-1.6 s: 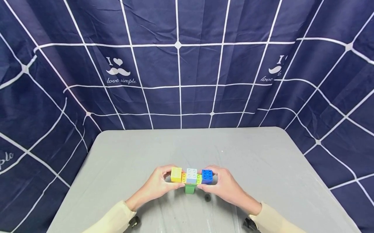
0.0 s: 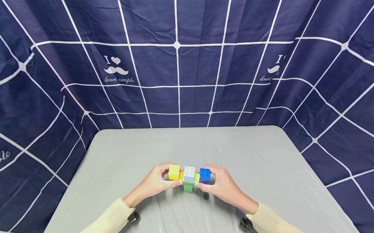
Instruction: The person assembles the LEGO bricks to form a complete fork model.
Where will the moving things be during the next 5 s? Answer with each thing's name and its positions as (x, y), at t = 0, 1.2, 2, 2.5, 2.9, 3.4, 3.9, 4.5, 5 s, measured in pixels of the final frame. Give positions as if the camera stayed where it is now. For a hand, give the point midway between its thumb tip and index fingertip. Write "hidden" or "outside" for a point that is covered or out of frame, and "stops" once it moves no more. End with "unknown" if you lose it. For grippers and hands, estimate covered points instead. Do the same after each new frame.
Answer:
left hand: (187, 179) (188, 181) (187, 181) (190, 184) stops

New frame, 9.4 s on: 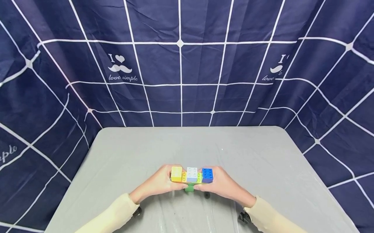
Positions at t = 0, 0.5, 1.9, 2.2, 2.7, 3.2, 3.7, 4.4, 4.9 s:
left hand: (192, 185) (192, 185) (193, 185) (193, 185) (194, 185) (193, 185) (192, 183) (183, 177) (181, 177)
right hand: (200, 183) (200, 184) (200, 181) (201, 181) (201, 182) (201, 182) (200, 182) (209, 176) (215, 177)

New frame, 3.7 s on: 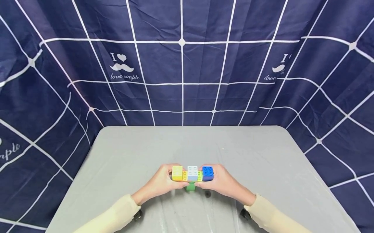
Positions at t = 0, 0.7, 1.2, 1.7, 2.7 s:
left hand: (193, 182) (184, 176) (182, 176) (180, 171) (186, 175)
right hand: (201, 181) (210, 175) (215, 176) (217, 173) (211, 174)

